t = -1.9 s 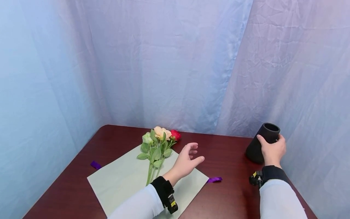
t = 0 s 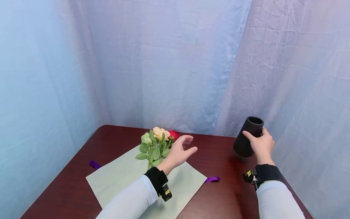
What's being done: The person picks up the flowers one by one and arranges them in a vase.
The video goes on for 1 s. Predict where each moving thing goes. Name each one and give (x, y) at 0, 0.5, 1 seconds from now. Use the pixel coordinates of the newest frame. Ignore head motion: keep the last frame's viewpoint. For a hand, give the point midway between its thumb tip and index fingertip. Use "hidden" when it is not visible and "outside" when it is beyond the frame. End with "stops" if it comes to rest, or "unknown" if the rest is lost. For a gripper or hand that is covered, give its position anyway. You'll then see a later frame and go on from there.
black vase: (248, 137) (236, 136) (222, 138)
left hand: (196, 143) (190, 144) (182, 146)
right hand: (253, 128) (240, 127) (226, 129)

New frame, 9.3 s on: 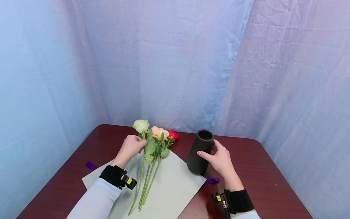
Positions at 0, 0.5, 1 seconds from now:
pale green rose: (145, 148) (146, 143) (145, 137)
left hand: (144, 146) (146, 139) (147, 130)

